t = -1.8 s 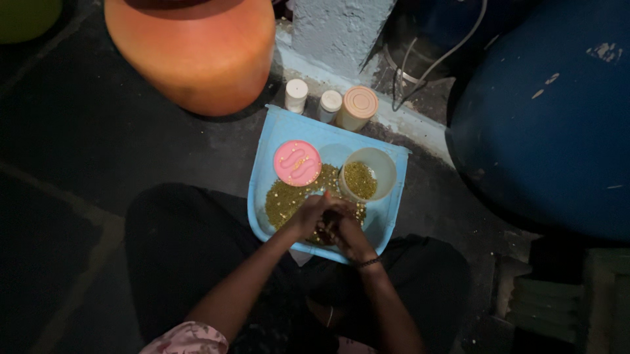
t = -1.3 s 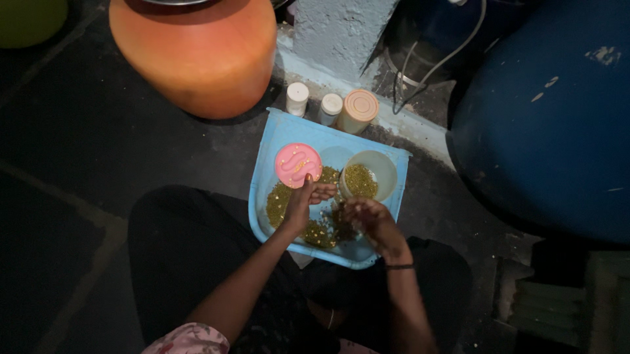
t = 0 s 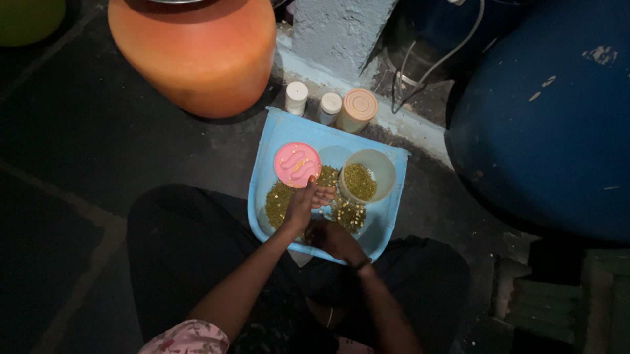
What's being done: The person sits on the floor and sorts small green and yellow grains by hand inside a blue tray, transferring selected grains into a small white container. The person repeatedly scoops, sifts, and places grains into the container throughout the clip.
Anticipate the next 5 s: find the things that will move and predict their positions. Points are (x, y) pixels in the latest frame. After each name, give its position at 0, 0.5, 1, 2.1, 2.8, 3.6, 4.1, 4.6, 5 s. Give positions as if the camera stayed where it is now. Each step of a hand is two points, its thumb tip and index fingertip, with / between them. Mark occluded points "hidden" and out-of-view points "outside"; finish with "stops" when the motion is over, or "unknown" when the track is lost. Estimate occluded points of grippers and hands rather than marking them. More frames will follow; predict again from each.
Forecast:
green and yellow grains: (317, 228) (321, 223) (325, 217) (326, 210) stops
left hand: (311, 180)/(331, 191) (312, 180)/(331, 193) (323, 195)/(328, 208) (316, 192)/(327, 200) (323, 199)/(322, 191) (326, 201)/(327, 197) (322, 193)/(328, 196) (326, 199)/(329, 194) (326, 208)/(327, 205)
right hand: (312, 240)/(310, 236) (326, 220)/(322, 215) (333, 208)/(329, 204) (335, 201)/(330, 193) (335, 208)/(326, 204) (331, 218)/(328, 206) (335, 206)/(331, 196) stops

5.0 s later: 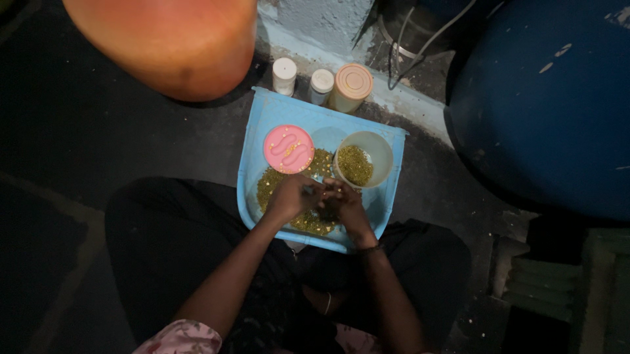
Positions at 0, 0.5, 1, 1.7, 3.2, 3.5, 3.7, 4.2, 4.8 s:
green and yellow grains: (323, 199) (322, 198) (321, 204) (312, 218) (319, 207) (321, 211) (322, 210) (338, 197) (348, 187)
left hand: (320, 197)/(320, 193) (323, 190)/(321, 185) (309, 167)/(309, 166) (298, 162)/(303, 161) (323, 180)/(336, 191) (334, 193)/(343, 203) (328, 189)/(343, 193) (306, 175)/(320, 186) (308, 175)/(328, 181)
right hand: (327, 197)/(325, 180) (332, 197)/(328, 174) (329, 195)/(325, 186) (306, 230)/(306, 225) (316, 208)/(312, 205) (326, 204)/(319, 208) (320, 208)/(318, 206) (354, 187)/(338, 182) (368, 181)/(356, 172)

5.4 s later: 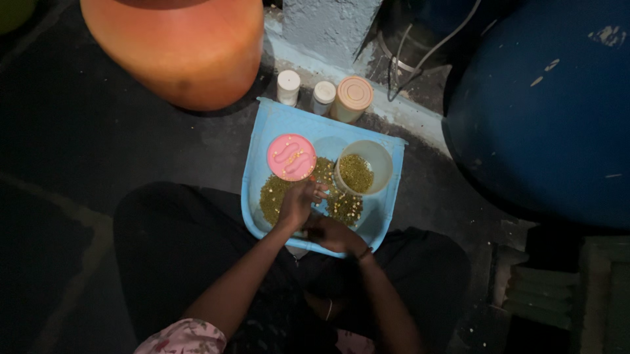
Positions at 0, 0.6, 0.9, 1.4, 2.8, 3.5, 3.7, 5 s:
green and yellow grains: (315, 224) (318, 225) (320, 208) (322, 205) (328, 208) (349, 196) (324, 212) (323, 208)
left hand: (311, 178)/(323, 188) (312, 181)/(323, 191) (319, 203)/(326, 193) (307, 180)/(326, 189) (333, 194)/(339, 189) (310, 174)/(326, 182) (304, 172)/(322, 181) (314, 192)/(326, 196)
right hand: (307, 237)/(301, 230) (313, 239)/(312, 230) (327, 203)/(319, 196) (334, 199)/(330, 195) (337, 209)/(328, 206) (398, 182)/(377, 172) (342, 202)/(334, 201) (334, 205)/(325, 193)

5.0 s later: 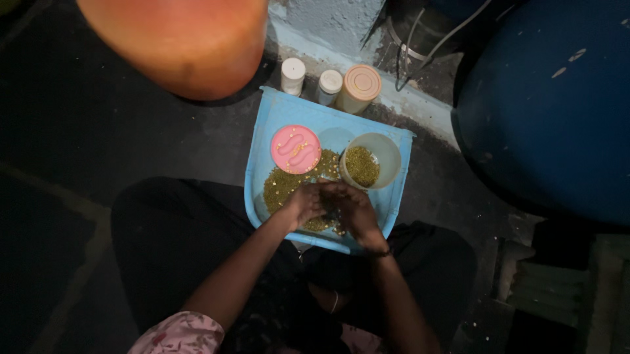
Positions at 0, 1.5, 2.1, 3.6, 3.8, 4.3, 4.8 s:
green and yellow grains: (325, 203) (322, 200) (325, 205) (354, 187) (322, 204) (312, 220) (319, 214)
left hand: (315, 186)/(328, 190) (326, 184)/(325, 198) (294, 151)/(303, 162) (330, 215)/(332, 203) (322, 195)/(321, 194) (313, 181)/(318, 183) (315, 183)/(320, 185)
right hand: (336, 199)/(327, 187) (329, 193)/(334, 189) (329, 196)/(325, 190) (373, 173)/(369, 166) (347, 202)/(339, 199) (308, 231)/(299, 224) (322, 225)/(324, 215)

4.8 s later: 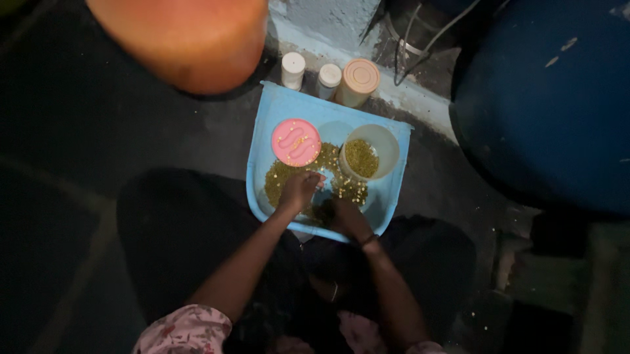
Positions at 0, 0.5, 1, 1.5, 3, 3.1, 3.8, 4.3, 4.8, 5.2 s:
green and yellow grains: (321, 208) (329, 190) (335, 186) (334, 185) (325, 192) (325, 193) (327, 189) (321, 192) (320, 198) (316, 200)
left hand: (317, 176)/(322, 179) (312, 179)/(322, 183) (322, 171)/(329, 167) (329, 187)/(325, 178) (321, 175)/(323, 169) (321, 171)/(321, 168) (312, 175)/(319, 171) (315, 176)/(323, 178) (277, 139)/(295, 137) (274, 138)/(294, 136)
right hand: (324, 219)/(325, 209) (336, 189)/(326, 179) (337, 185)/(331, 177) (345, 168)/(329, 171) (328, 188)/(324, 191) (326, 200)/(323, 194) (343, 192)/(332, 177) (334, 193)/(324, 176) (321, 200)/(317, 193) (310, 205)/(308, 190)

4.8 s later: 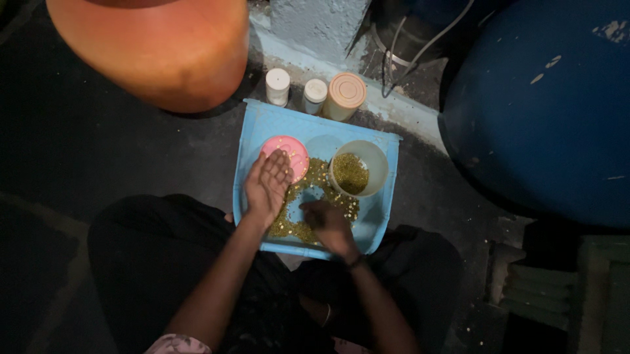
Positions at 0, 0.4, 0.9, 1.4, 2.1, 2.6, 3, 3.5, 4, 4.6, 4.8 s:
green and yellow grains: (309, 212) (304, 215) (305, 225) (305, 213) (313, 204) (315, 207) (316, 207) (309, 207) stops
left hand: (260, 156)/(279, 152) (257, 155)/(279, 151) (274, 166)/(292, 159) (298, 185)/(307, 188) (298, 187)/(310, 192) (284, 163)/(319, 170) (280, 162)/(319, 168) (293, 174)/(320, 183) (298, 180)/(317, 191) (302, 183)/(309, 190) (305, 182)/(312, 193)
right hand: (309, 216)/(304, 209) (298, 221)/(295, 205) (303, 236)/(302, 227) (311, 223)/(302, 213) (329, 205)/(318, 184) (331, 209)/(321, 207) (322, 209)/(319, 205) (312, 202)/(310, 193) (313, 214)/(303, 202) stops

